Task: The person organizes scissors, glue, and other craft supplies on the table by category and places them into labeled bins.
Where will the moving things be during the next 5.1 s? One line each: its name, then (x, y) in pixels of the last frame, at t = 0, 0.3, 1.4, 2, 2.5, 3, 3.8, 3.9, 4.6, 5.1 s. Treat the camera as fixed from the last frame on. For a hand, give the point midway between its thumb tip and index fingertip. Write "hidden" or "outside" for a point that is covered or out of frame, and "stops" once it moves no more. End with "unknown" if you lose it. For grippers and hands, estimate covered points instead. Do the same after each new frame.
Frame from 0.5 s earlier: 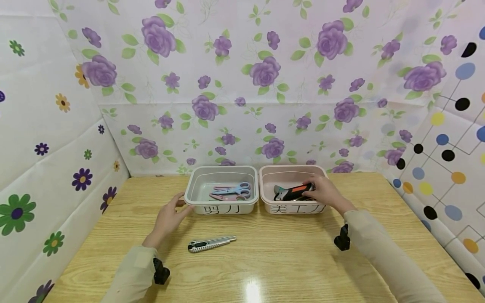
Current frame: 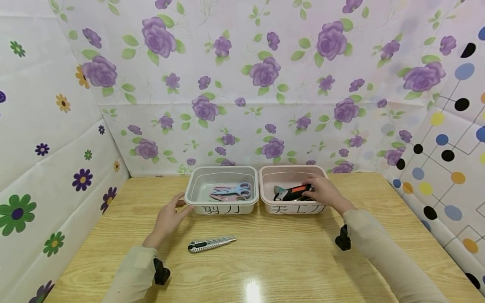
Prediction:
right hand: (297, 188) (297, 188) (296, 186) (288, 190) (280, 196) (268, 198) (250, 213) (248, 215) (239, 232) (228, 239)

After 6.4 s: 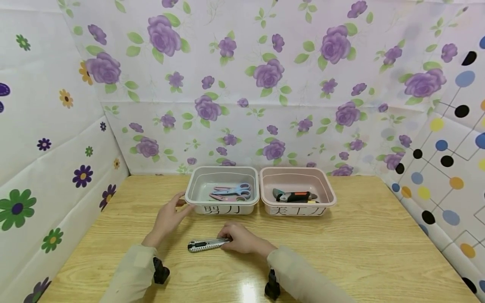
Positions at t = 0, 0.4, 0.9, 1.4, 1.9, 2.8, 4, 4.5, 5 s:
silver utility knife with black end: (211, 244) (213, 242) (215, 241) (219, 239) (232, 230) (249, 223) (280, 198) (293, 191) (297, 192)
right hand: (217, 242) (218, 240) (220, 238) (225, 235) (237, 227) (254, 220) (282, 197) (295, 191) (300, 189)

